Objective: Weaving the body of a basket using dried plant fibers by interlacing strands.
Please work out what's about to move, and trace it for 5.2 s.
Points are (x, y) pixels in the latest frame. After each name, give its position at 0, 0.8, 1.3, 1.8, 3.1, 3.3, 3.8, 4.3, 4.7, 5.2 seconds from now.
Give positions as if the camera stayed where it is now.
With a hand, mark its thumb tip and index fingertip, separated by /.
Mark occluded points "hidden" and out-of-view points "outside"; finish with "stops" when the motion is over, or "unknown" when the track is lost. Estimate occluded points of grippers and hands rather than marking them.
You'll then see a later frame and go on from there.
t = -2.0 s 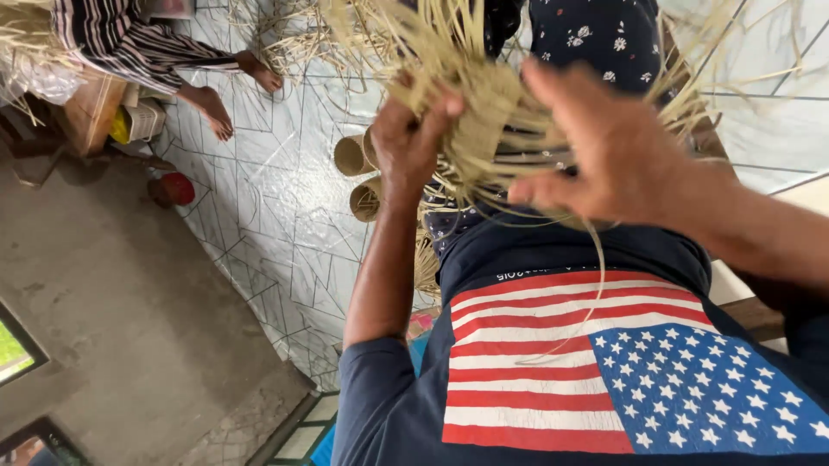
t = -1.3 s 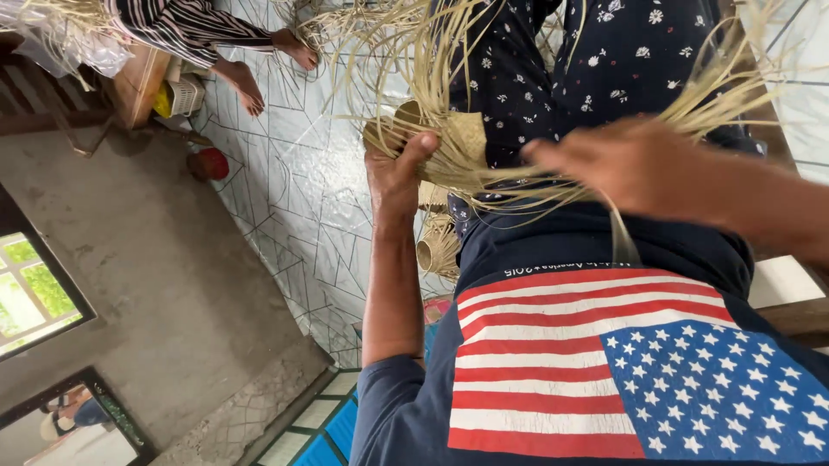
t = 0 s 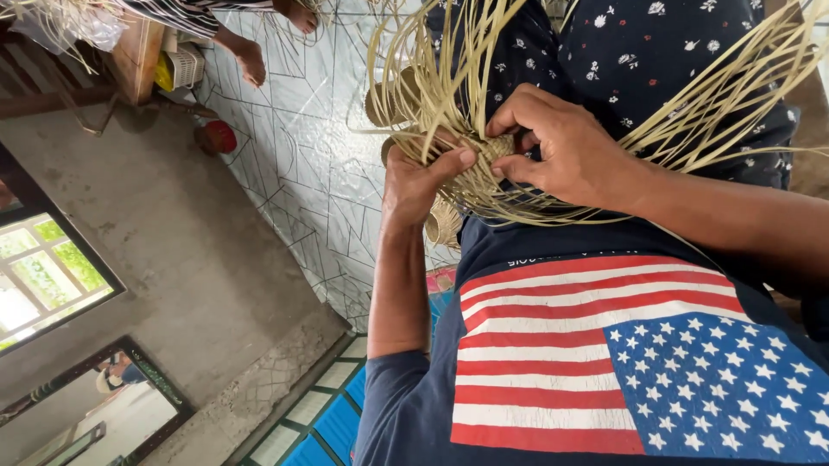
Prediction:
partly woven straw basket with loose strands: (474, 160) (474, 164) (478, 159) (476, 155) (480, 142) (479, 134) (487, 158) (478, 171) (485, 169) (487, 171)
left hand: (470, 156)/(457, 146) (470, 158)/(470, 146) (474, 147)/(467, 147) (469, 144)/(463, 141) (470, 121)/(466, 130) (475, 111)/(469, 132) (486, 152)/(474, 145) (463, 185)/(459, 173) (475, 179)/(468, 167) (481, 171)/(472, 155)
right hand: (497, 173)/(496, 136) (504, 154)/(493, 142) (500, 130)/(506, 126) (498, 138)/(505, 133) (499, 113)/(506, 107) (478, 173)/(487, 184) (480, 310)/(489, 297) (774, 441)/(762, 430) (637, 263)/(661, 267) (507, 127)/(522, 134)

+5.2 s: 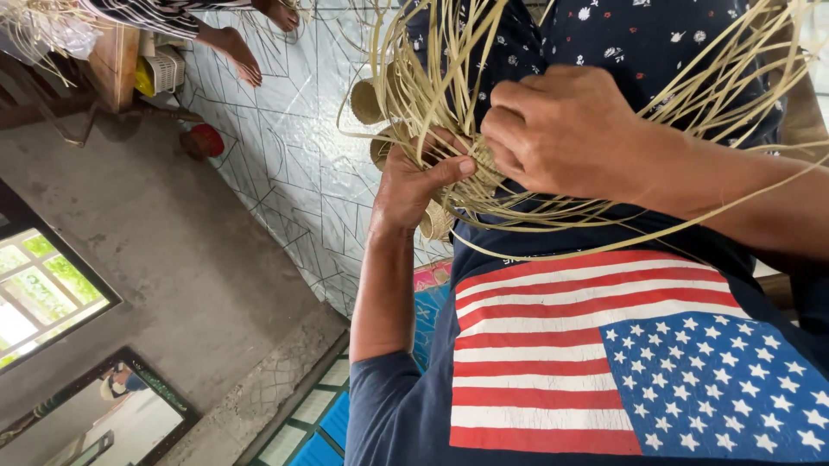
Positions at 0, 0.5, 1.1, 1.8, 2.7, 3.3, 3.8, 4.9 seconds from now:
partly woven straw basket with loose strands: (477, 168) (480, 161) (474, 155) (468, 149) (492, 103) (500, 114) (486, 113) (476, 135)
left hand: (471, 168)/(461, 152) (479, 169)/(470, 146) (449, 171)/(453, 145) (431, 176)/(427, 168) (465, 130)/(472, 128) (467, 150)/(459, 131) (450, 139)/(449, 126) (445, 124)/(447, 109)
right hand: (495, 122)/(511, 129) (497, 145)/(501, 132) (501, 149)/(489, 117) (505, 133)/(501, 105) (469, 186)/(463, 184) (428, 232)/(425, 224) (493, 149)/(484, 154) (435, 75)/(452, 79)

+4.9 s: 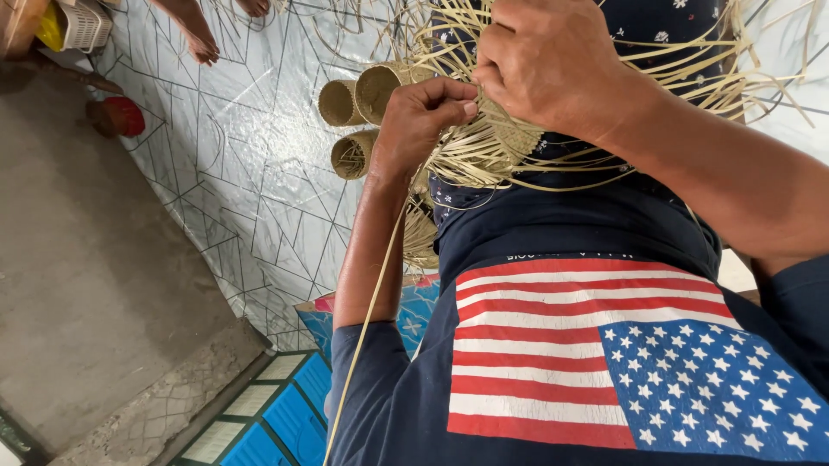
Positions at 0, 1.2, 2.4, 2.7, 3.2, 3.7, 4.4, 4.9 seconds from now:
left hand: (471, 109)/(475, 96) (460, 118)/(458, 123) (469, 116)/(463, 117) (467, 115)/(460, 117) (467, 112)/(468, 114) (473, 108)/(470, 120) (477, 104)/(472, 109) (484, 110)/(470, 103)
right hand: (482, 54)/(499, 61) (524, 49)/(534, 39) (435, 29)/(435, 39) (479, 96)/(472, 87) (475, 139)/(475, 137) (518, 119)/(528, 123) (504, 137)/(509, 139) (477, 82)/(466, 77)

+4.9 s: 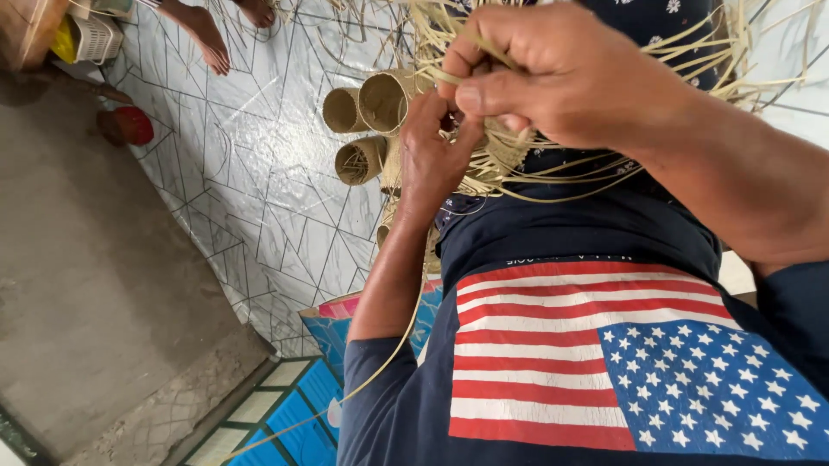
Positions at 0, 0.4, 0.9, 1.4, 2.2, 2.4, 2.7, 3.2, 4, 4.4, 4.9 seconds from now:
partly woven straw basket with loose strands: (503, 140) (506, 136) (502, 137) (492, 137) (496, 138) (505, 138) (503, 144) (500, 136) (495, 144) (497, 141) (519, 131)
left hand: (481, 122)/(468, 115) (479, 119)/(474, 125) (471, 122)/(469, 128) (468, 117)/(469, 125) (470, 113)/(476, 113) (489, 113)/(475, 124) (482, 120)/(472, 119) (474, 115)/(471, 123) (480, 111)/(474, 114) (485, 109)/(486, 112) (499, 113)/(487, 123)
right hand: (472, 98)/(462, 93) (491, 101)/(492, 97) (471, 110)/(475, 98) (491, 154)/(488, 147) (496, 131)/(505, 129) (483, 99)/(491, 105) (471, 88)/(474, 97) (480, 88)/(484, 85) (502, 141)/(510, 137) (516, 132)/(537, 145) (498, 58)/(490, 53)

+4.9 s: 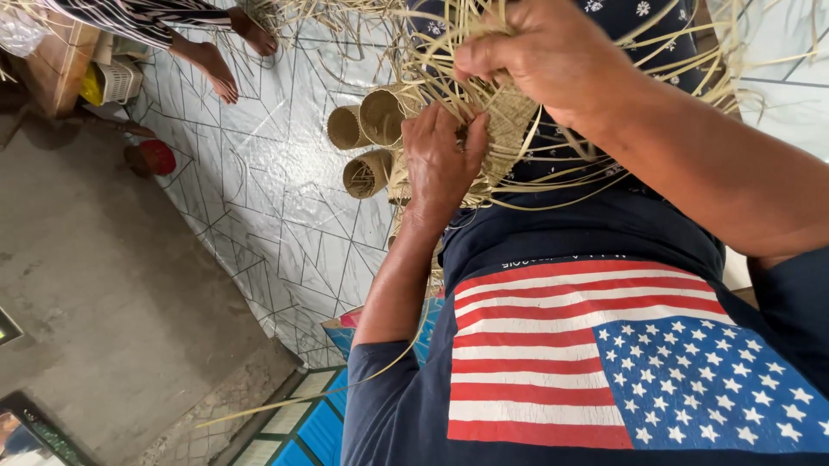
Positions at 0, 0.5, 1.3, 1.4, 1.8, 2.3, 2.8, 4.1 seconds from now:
partly woven straw basket with loose strands: (500, 129) (491, 135) (480, 141) (476, 144) (484, 151) (486, 145) (491, 143) (492, 135)
left hand: (482, 113)/(470, 123) (475, 117)/(469, 123) (457, 107)/(459, 102) (457, 103)/(459, 101) (470, 115)/(468, 119) (475, 108)/(470, 116) (471, 106)/(466, 123) (471, 109)/(472, 113)
right hand: (468, 61)/(460, 56) (465, 90)/(464, 79) (488, 117)/(494, 112) (494, 135)/(483, 119) (486, 129)/(485, 115) (509, 122)/(534, 112) (484, 106)/(487, 124) (457, 77)/(461, 77)

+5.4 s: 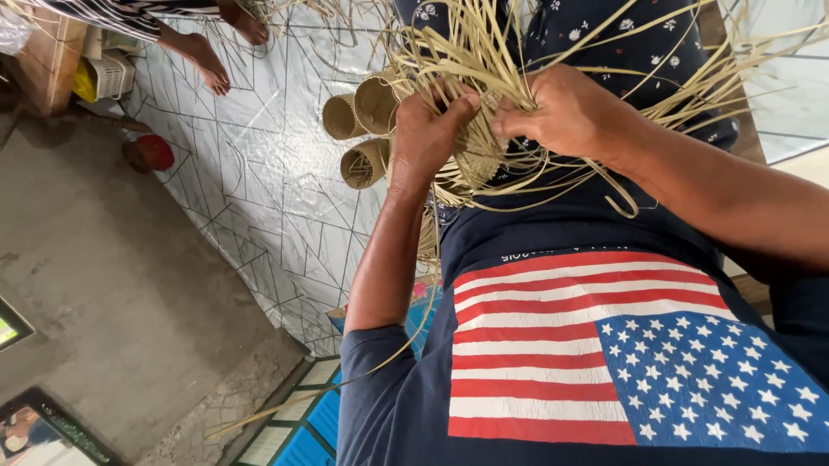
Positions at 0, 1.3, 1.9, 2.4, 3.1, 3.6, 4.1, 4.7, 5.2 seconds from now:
partly woven straw basket with loose strands: (477, 140) (469, 153) (471, 145) (491, 139) (482, 145) (467, 154) (469, 152) (478, 149) (471, 158)
left hand: (470, 100)/(473, 99) (465, 105)/(463, 113) (463, 105)/(463, 110) (482, 118)/(469, 129) (469, 117)/(464, 129) (469, 120)/(466, 119) (467, 118)/(465, 127) (466, 134)/(449, 146) (470, 130)/(458, 129)
right hand: (499, 126)/(504, 137) (490, 144)/(492, 142) (499, 127)/(512, 138) (474, 51)/(466, 66) (471, 84)/(480, 76) (499, 159)/(507, 150) (507, 129)/(508, 139) (452, 84)/(461, 90) (481, 117)/(474, 113)

